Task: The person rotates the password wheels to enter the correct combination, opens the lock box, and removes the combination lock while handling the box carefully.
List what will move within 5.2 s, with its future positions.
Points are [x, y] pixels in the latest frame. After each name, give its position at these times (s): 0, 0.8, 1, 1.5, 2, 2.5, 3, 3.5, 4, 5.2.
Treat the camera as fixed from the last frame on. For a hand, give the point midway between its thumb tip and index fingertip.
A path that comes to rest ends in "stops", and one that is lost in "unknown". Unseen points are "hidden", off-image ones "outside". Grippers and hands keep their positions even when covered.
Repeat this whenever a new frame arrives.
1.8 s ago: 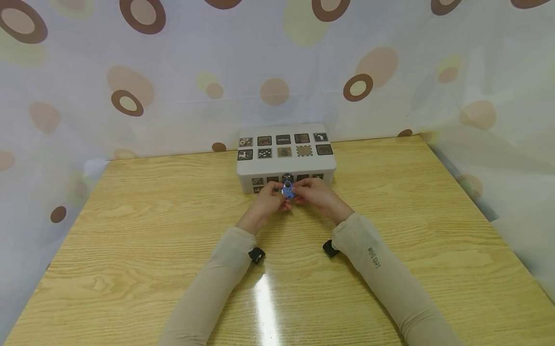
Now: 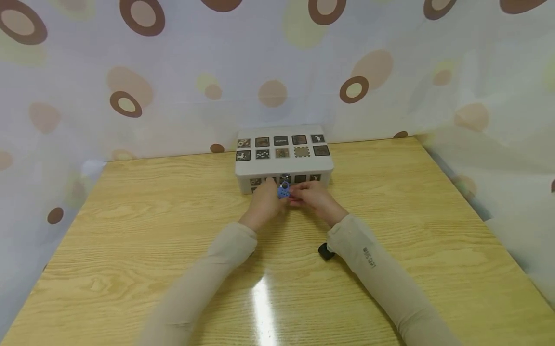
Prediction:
small blue combination padlock: [284, 192] [284, 190] [284, 191] [285, 191] [284, 189] [285, 189] [287, 190] [287, 191] [294, 192] [340, 194]
left hand: [288, 192] [290, 192] [290, 193] [290, 192] [287, 191] [288, 191] [288, 190] [291, 190] [295, 192] [341, 195]
right hand: [296, 191] [295, 190] [295, 191] [294, 191] [294, 191] [294, 192] [294, 194] [297, 193] [306, 191] [350, 191]

